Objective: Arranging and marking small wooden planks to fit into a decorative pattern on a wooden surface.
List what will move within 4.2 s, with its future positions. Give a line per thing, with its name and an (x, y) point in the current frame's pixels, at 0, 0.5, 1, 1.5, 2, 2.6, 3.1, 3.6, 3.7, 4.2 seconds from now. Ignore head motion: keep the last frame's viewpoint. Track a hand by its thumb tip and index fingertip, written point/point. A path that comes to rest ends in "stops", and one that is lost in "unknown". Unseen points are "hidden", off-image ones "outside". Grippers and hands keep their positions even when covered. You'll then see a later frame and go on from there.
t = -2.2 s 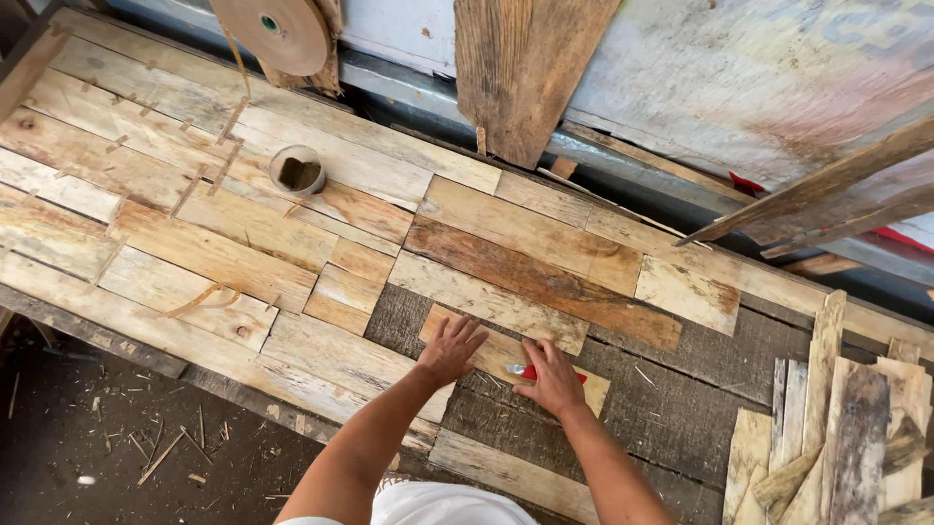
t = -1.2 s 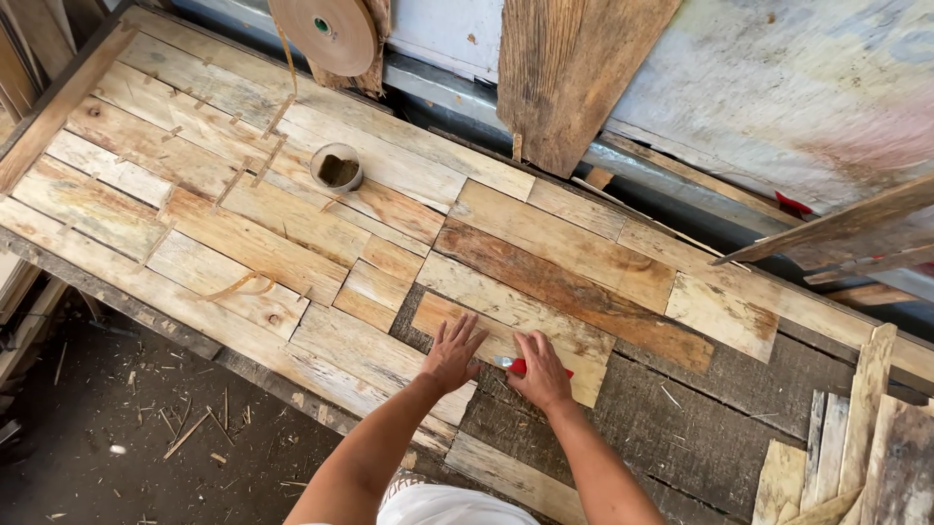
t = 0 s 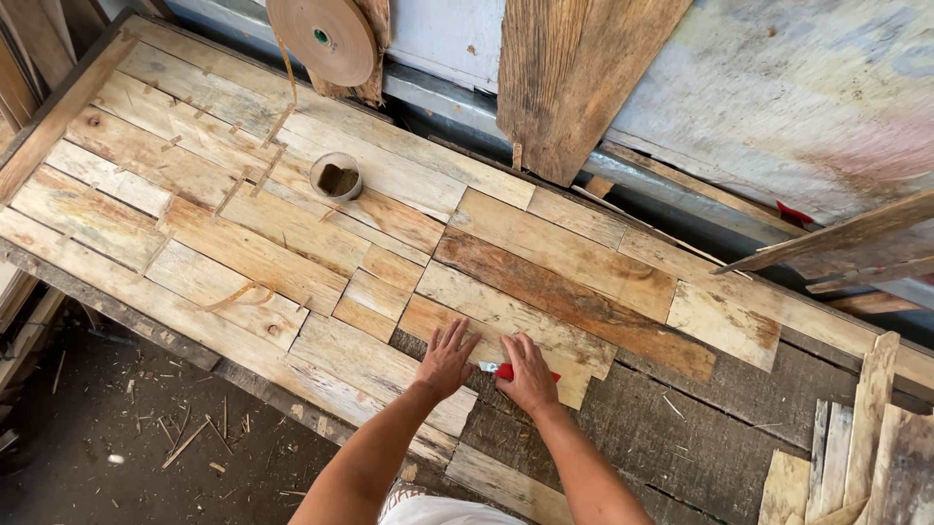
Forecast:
red utility knife: (512, 372) (512, 372) (513, 374) (516, 374) (549, 370) (557, 373) (554, 371) (618, 374) (623, 385) (601, 390)
left hand: (475, 365)/(478, 331) (474, 364)/(479, 330) (470, 364)/(478, 331) (471, 363)/(479, 329) (494, 374)/(497, 329) (498, 378)/(502, 327) (498, 375)/(501, 325) (505, 381)/(503, 330) (508, 379)/(508, 337) (504, 382)/(510, 340)
right hand: (496, 382)/(505, 335) (497, 384)/(507, 335) (498, 385)/(506, 337) (500, 384)/(512, 336) (520, 363)/(556, 339) (538, 372)/(562, 342) (538, 371)/(561, 340) (607, 364)/(625, 359) (615, 373)/(626, 372) (590, 385)/(592, 378)

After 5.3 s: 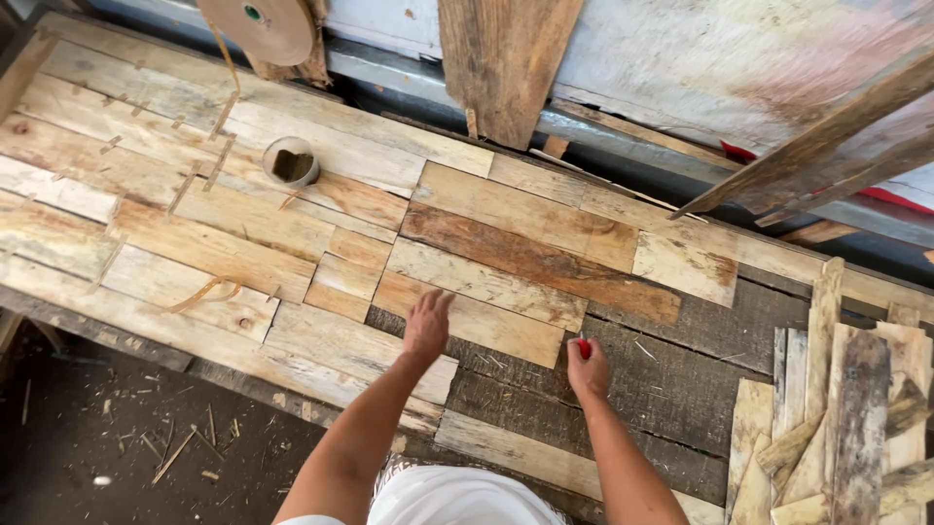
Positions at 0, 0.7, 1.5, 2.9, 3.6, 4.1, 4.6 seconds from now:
red utility knife: (584, 347) (552, 333) (515, 346) (584, 376) (618, 398) (617, 397) (657, 399)
left hand: (442, 314)/(451, 293) (373, 308)/(375, 297) (410, 364)/(412, 348) (487, 388)/(492, 364) (504, 397)/(507, 360) (513, 396)/(506, 361) (599, 408)/(598, 377)
right hand: (571, 338)/(578, 348) (542, 333)/(548, 325) (507, 348)/(514, 339) (571, 382)/(586, 365) (616, 413)/(632, 388) (616, 410)/(635, 389) (655, 410)/(659, 401)

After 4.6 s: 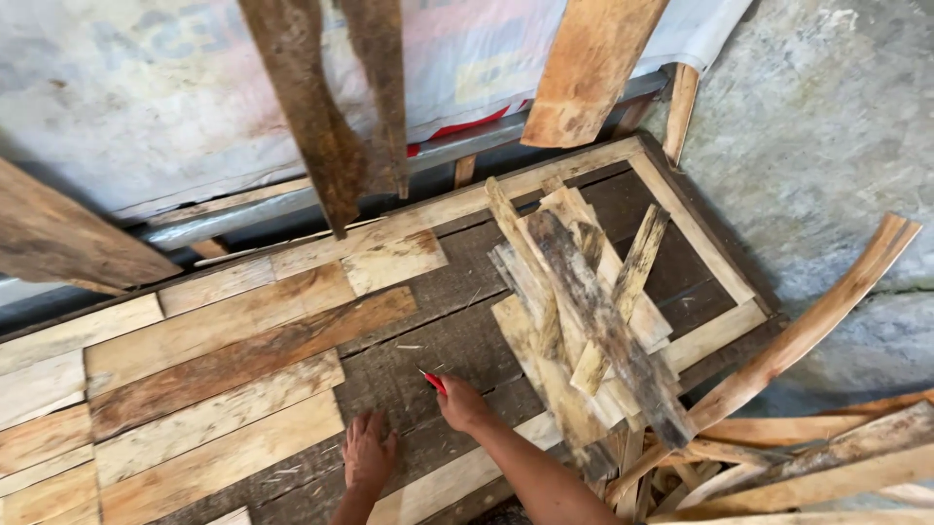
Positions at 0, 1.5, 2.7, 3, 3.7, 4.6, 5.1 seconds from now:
red utility knife: (435, 382) (572, 335) (570, 343) (571, 340) (510, 363) (504, 362) (497, 359)
pale plank with gray-stained end: (525, 292) (525, 292) (524, 341) (514, 351) (470, 367) stops
thin grayish wood strip: (506, 279) (506, 279) (510, 348) (502, 358) (457, 380) stops
left hand: (393, 432)/(377, 407) (546, 368)/(538, 360) (520, 356)/(512, 354) (505, 359)/(501, 358) (453, 375)/(454, 370) (462, 370)/(469, 374) (455, 367)/(459, 371)
right hand: (438, 393)/(439, 382) (562, 347)/(580, 319) (558, 368)/(574, 322) (565, 348)/(571, 330) (496, 374)/(502, 378) (486, 372)/(485, 369) (476, 375)/(483, 370)

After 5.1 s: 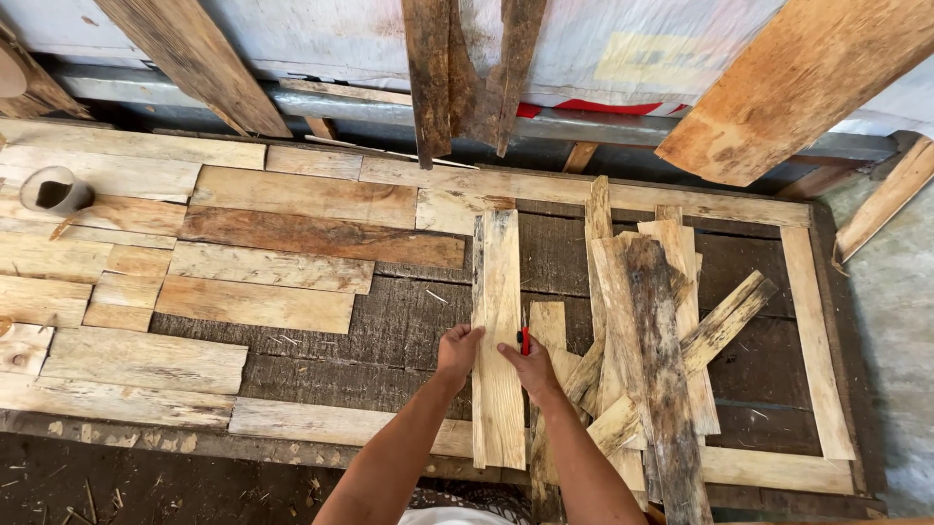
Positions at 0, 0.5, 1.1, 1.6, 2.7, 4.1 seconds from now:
red utility knife: (524, 343) (528, 337) (553, 318) (516, 320) (426, 316) (344, 310)
pale plank with gray-stained end: (502, 340) (506, 330) (531, 302) (499, 307) (381, 328) (298, 329)
thin grayish wood strip: (479, 341) (464, 344) (478, 334) (471, 349) (445, 297) (445, 297)
left hand: (482, 329)/(484, 334) (464, 325)/(466, 323) (469, 327)/(454, 308) (474, 321)/(479, 314) (376, 326)/(376, 328) (286, 360)/(290, 353)
right hand: (498, 346)/(506, 345) (502, 340)/(506, 336) (535, 309)/(536, 321) (504, 316)/(510, 306) (411, 327)/(418, 321) (332, 321)/(345, 313)

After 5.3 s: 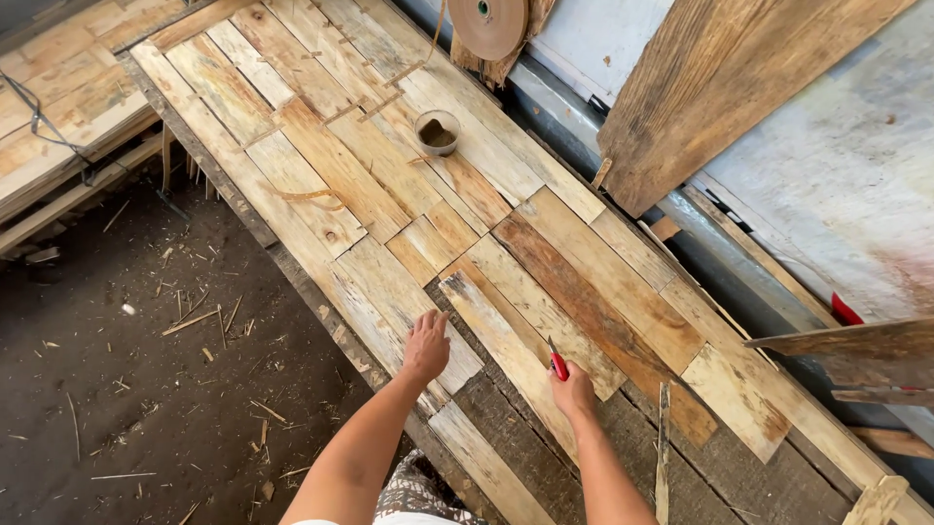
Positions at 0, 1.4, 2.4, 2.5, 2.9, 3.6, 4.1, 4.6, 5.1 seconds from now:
red utility knife: (559, 366) (543, 364) (539, 363) (540, 361) (522, 335) (451, 295) stops
pale plank with gray-stained end: (514, 357) (496, 355) (496, 356) (496, 356) (493, 351) (501, 359) (505, 358) stops
right hand: (548, 370)/(556, 374) (536, 368)/(542, 365) (535, 371)/(541, 363) (533, 367)/(543, 361) (518, 342)/(524, 333) (460, 307)/(458, 285) stops

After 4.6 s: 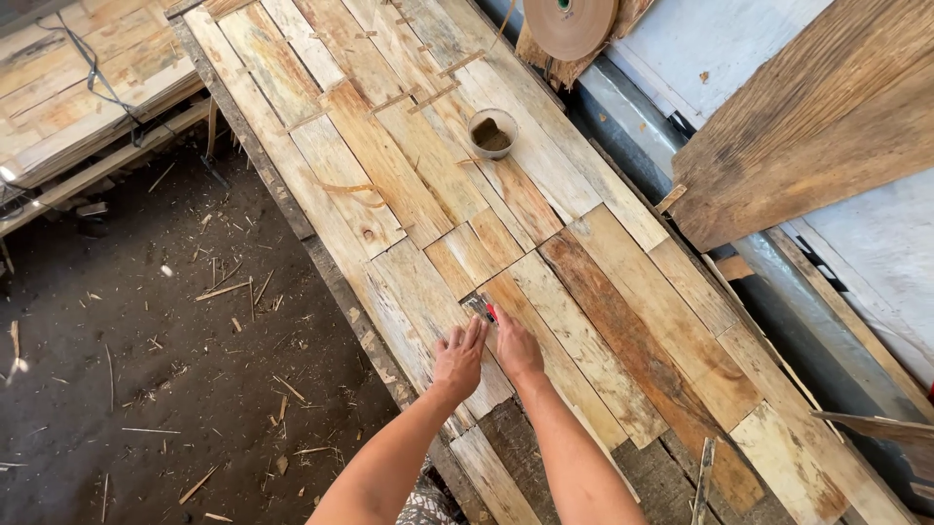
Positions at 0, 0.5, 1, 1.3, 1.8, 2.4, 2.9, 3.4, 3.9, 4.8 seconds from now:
red utility knife: (492, 312) (489, 312) (487, 310) (487, 310) (486, 310) (488, 311) (488, 311) (490, 313) (493, 318) (504, 335)
right hand: (500, 326)/(499, 304) (499, 327)/(498, 304) (499, 325)/(497, 302) (501, 328)/(498, 301) (503, 329)/(497, 302) (503, 329)/(498, 302) (503, 332)/(498, 302) (503, 333)/(499, 304) (507, 338)/(502, 310) (514, 353)/(512, 326)

